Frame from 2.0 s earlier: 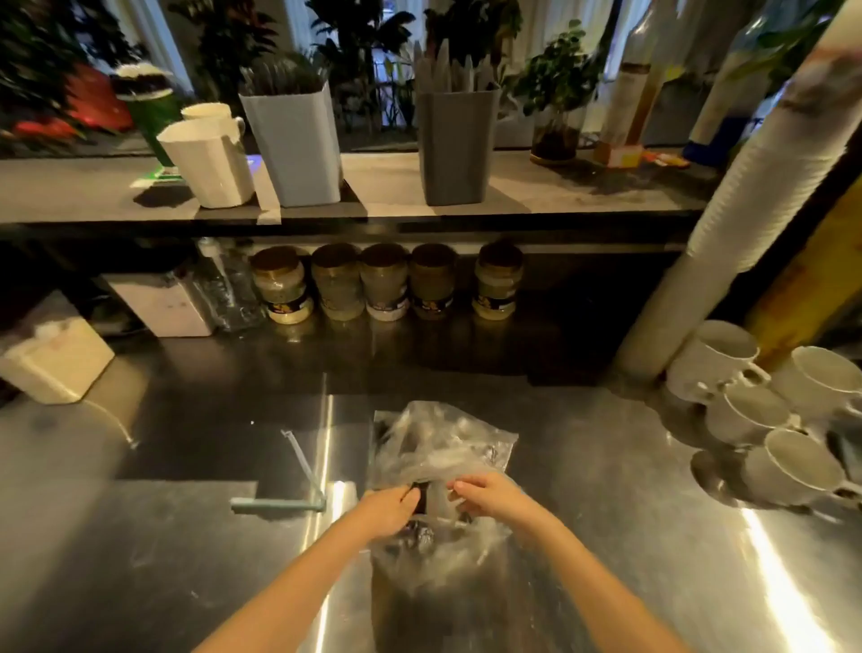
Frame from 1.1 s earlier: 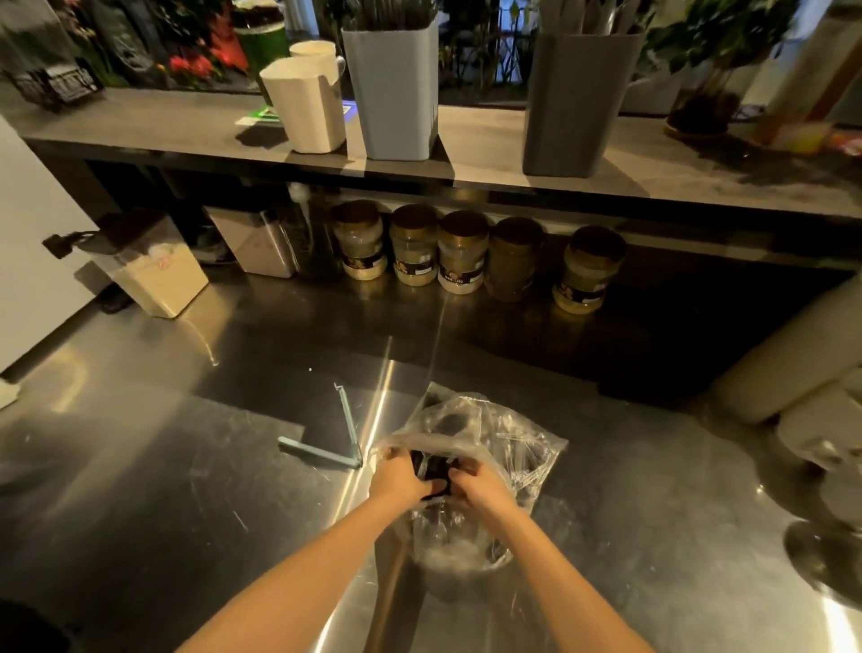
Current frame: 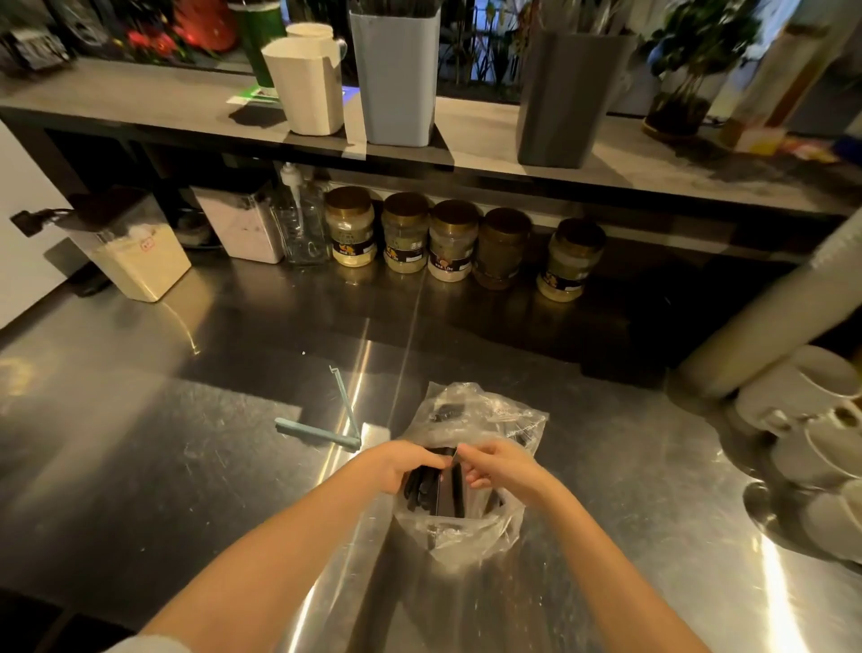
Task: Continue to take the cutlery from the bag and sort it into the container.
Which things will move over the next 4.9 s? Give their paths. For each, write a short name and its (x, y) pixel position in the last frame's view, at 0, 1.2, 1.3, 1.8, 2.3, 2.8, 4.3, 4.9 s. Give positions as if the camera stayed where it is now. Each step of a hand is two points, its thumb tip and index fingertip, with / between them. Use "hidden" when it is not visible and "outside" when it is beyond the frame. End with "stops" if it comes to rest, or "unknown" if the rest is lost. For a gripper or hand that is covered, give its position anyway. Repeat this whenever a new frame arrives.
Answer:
clear plastic bag: (469, 469) (452, 468) (453, 474) (445, 495) (436, 517) (434, 510) (424, 492) (428, 496)
bunch of black plastic forks: (434, 485) (405, 468) (395, 465) (389, 427) (451, 383) (488, 389) (526, 391) (509, 402)
left hand: (457, 468)/(451, 474) (432, 466)/(429, 477) (419, 470)/(416, 481) (398, 452)/(406, 450) (460, 413)/(465, 402) (467, 380)/(495, 392) (446, 346)/(462, 360) (493, 354)/(495, 351)
right hand: (454, 447)/(452, 463) (480, 535)/(468, 450) (471, 499)/(466, 452) (500, 401)/(473, 421) (435, 359)/(431, 368) (480, 362)/(462, 349) (512, 374)/(493, 348) (491, 389)/(473, 374)

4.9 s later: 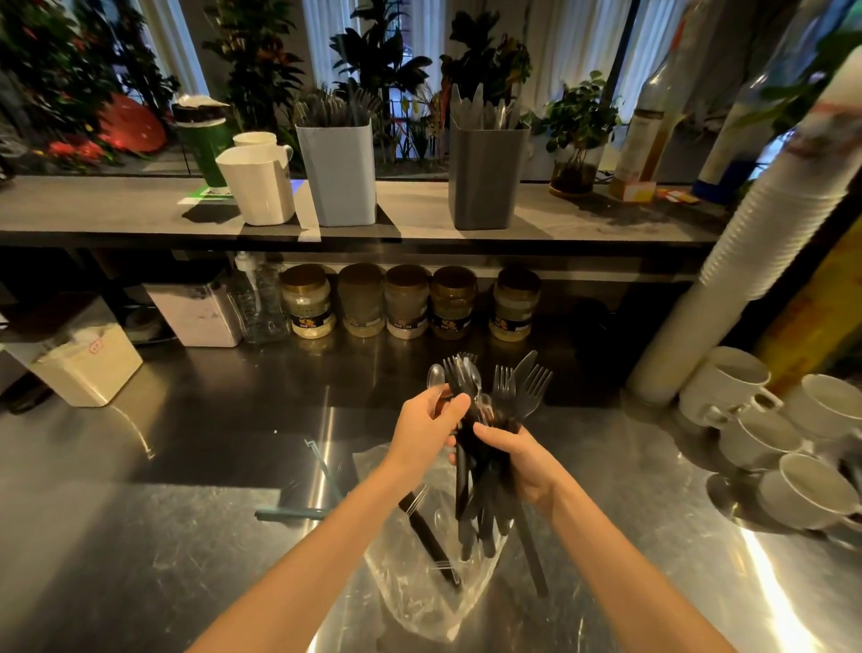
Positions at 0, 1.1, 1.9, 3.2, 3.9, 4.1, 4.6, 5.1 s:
bunch of black plastic forks: (488, 438) (478, 445) (474, 437) (465, 473) (453, 486) (450, 484) (436, 460) (425, 459)
bunch of small clear plastic spoons: hidden (491, 394) (483, 394) hidden (441, 435) (438, 437) (473, 431) (484, 430)
black plastic knife: hidden hidden hidden (489, 524) (471, 505) (471, 507) (496, 503) (478, 503)
left hand: (466, 397)/(466, 393) (450, 397)/(442, 389) (446, 389)/(444, 384) (413, 443)/(418, 464) (455, 460)/(450, 469) (453, 461)/(445, 469) (432, 437)/(431, 448) (425, 423)/(424, 428)
right hand: (469, 428)/(450, 418) (469, 425)/(460, 419) (456, 426)/(449, 418) (469, 440)/(448, 480) (440, 465)/(435, 466) (434, 479)/(436, 469) (474, 448)/(464, 453) (469, 455)/(466, 461)

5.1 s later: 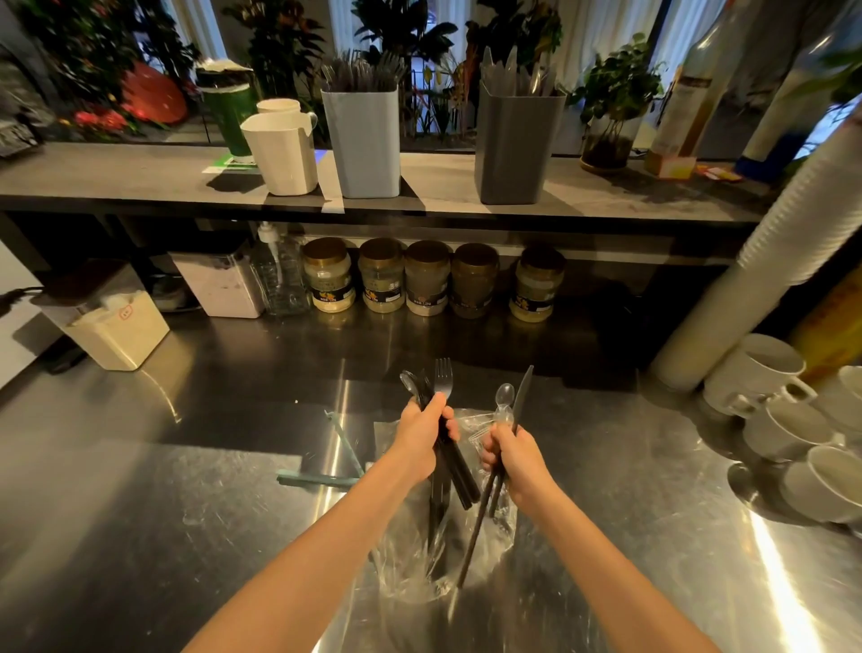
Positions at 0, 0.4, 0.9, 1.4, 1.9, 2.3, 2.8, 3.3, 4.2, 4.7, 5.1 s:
bunch of black plastic forks: (444, 434) (454, 417) (454, 418) (454, 423) (441, 441) (445, 439) (431, 474) (419, 474) (442, 380) (420, 296) (376, 173)
bunch of small clear plastic spoons: (504, 408) (487, 398) (494, 390) (487, 393) (481, 401) (474, 401) (478, 400) (528, 354) (532, 390) (506, 322) (446, 234)
black plastic knife: (496, 478) (495, 455) (505, 445) (512, 450) (522, 451) (521, 446) (514, 437) (530, 393) (522, 412) (503, 371) (482, 219)
left hand: (444, 399)/(444, 403) (449, 401)/(458, 429) (454, 431)/(439, 408) (444, 449)/(438, 417) (439, 443)/(439, 412) (433, 455)/(438, 424) (468, 459)/(475, 438) (455, 457)/(452, 456) (450, 354)/(459, 365) (428, 270)/(420, 267) (380, 130)/(401, 158)
right hand: (487, 431)/(485, 437) (452, 407)/(468, 413) (485, 391)/(483, 412) (477, 401)/(475, 406) (475, 416)/(483, 425) (469, 420)/(472, 421) (472, 416)/(474, 425) (517, 355)/(519, 357) (523, 393)/(522, 392) (497, 326)/(498, 329) (447, 210)/(445, 220)

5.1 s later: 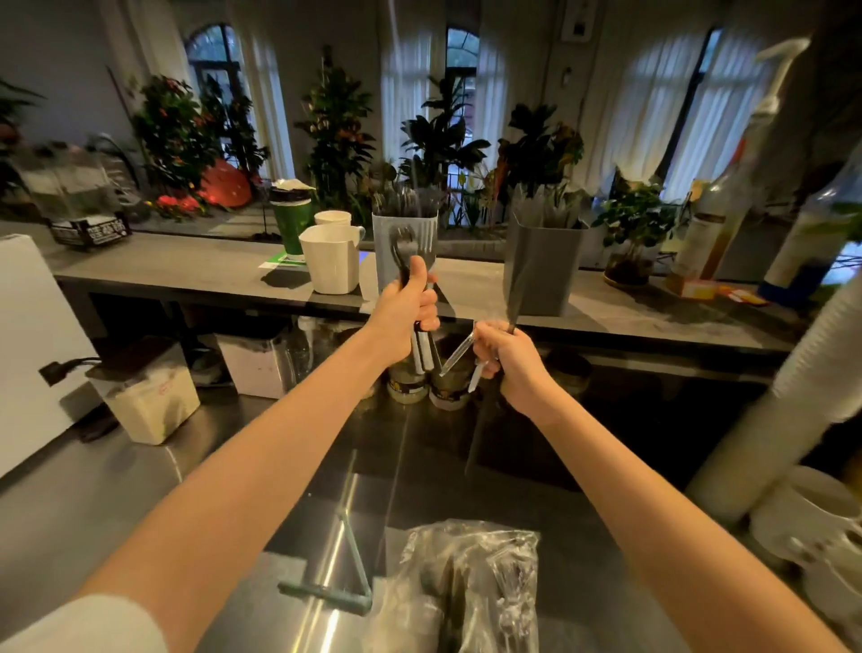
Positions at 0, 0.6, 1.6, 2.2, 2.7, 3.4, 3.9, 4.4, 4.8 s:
bunch of black plastic forks: (414, 294) (363, 124) (404, 189) stops
bunch of small clear plastic spoons: (474, 350) (434, 209) (437, 225) (456, 238) (479, 284) (467, 341) (458, 383) (489, 399) (468, 389)
black plastic knife: (509, 339) (441, 257) (448, 266) (465, 287) (491, 346) (487, 439) (500, 498) (529, 450) (507, 403)
black plastic knife: hidden (455, 208) (460, 220) hidden hidden hidden (514, 445) (532, 400) (502, 375)
left hand: (420, 258)/(437, 281) (372, 136)/(375, 131) (400, 169)/(375, 122) (441, 204)/(440, 216) (461, 307)/(466, 325) (482, 349)/(485, 360) (463, 374)/(470, 377) (489, 399)/(496, 428) (474, 380)/(492, 398)
right hand: (476, 327)/(474, 338) (428, 212)/(428, 214) (432, 225)/(430, 233) (444, 245)/(447, 250) (471, 290)/(467, 299) (461, 375)/(453, 383) (482, 426)/(465, 433) (500, 375)/(506, 360) (468, 378)/(459, 358)

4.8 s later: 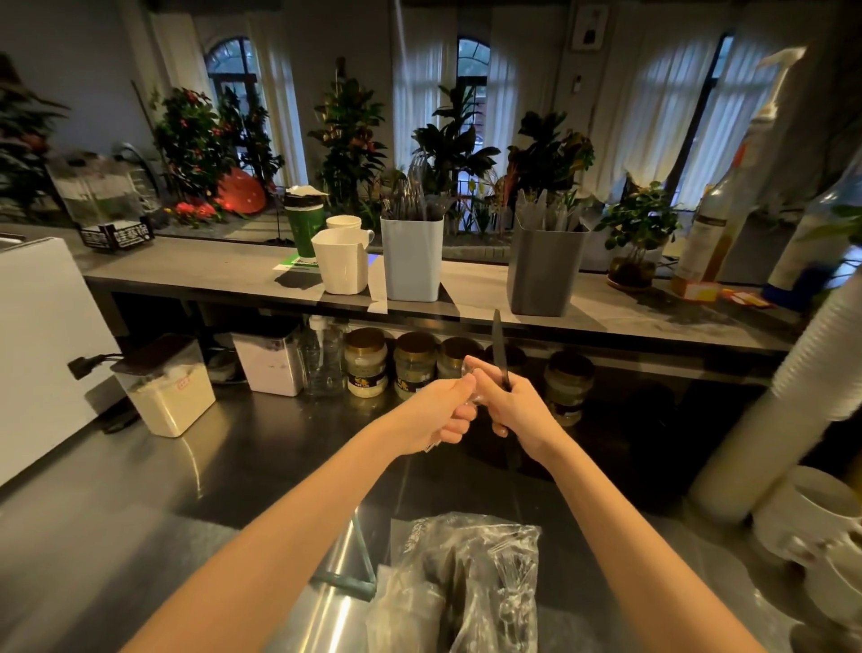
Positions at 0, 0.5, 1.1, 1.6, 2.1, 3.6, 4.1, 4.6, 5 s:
bunch of small clear plastic spoons: (470, 384) (428, 332) (326, 180) (346, 225) hidden hidden hidden hidden hidden
black plastic knife: (506, 397) (470, 333) (347, 194) (364, 236) (368, 229) (351, 130) (375, 159) (393, 200) hidden
black plastic knife: (502, 370) (476, 305) (347, 147) (358, 198) (385, 184) (463, 169) (441, 147) (436, 139) (431, 155)
left hand: (475, 374)/(493, 392) (438, 319)/(444, 338) (324, 175)/(342, 174) (342, 222)/(344, 221) (370, 233)/(380, 240) (334, 103)/(338, 107) (366, 134)/(368, 143) (414, 177)/(421, 163) (401, 184)/(406, 185)
right hand: (470, 372)/(462, 354) (427, 314)/(427, 301) (323, 171)/(322, 161) (339, 212)/(349, 191) (368, 173)/(353, 175) (437, 157)/(436, 162) (424, 159)/(426, 155) (422, 163)/(423, 158) (424, 184)/(422, 183)

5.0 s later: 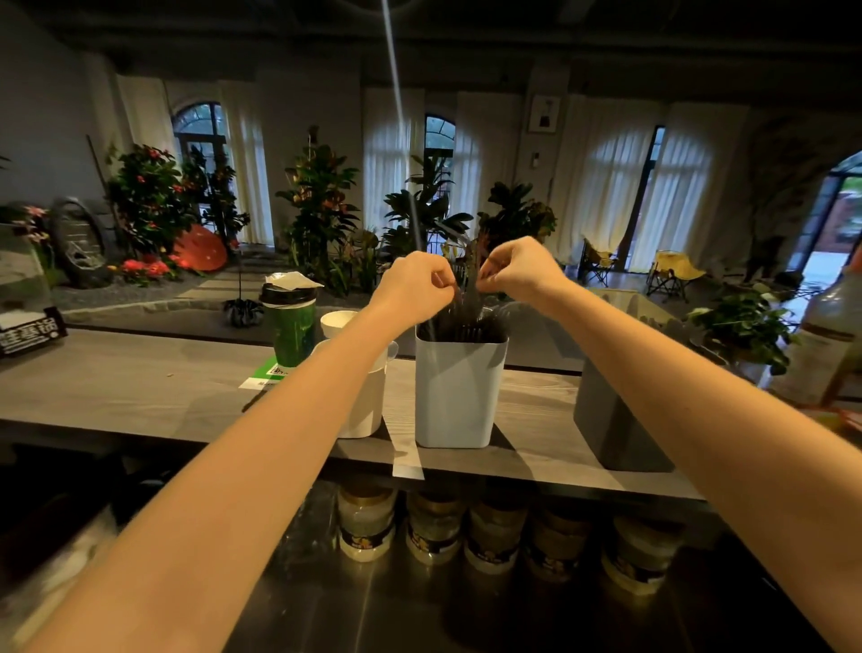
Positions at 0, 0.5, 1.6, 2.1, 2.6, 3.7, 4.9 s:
black plastic knife: (490, 249) (534, 285) (701, 297) (696, 342) hidden hidden hidden
left hand: (447, 288)/(453, 289) (454, 300)/(471, 280) (698, 273)/(691, 245) (683, 311)/(672, 300) (779, 630)/outside outside outside
right hand: (479, 288)/(477, 286) (499, 260)/(492, 279) (689, 315)/(684, 310) (751, 340)/(744, 332) outside outside outside

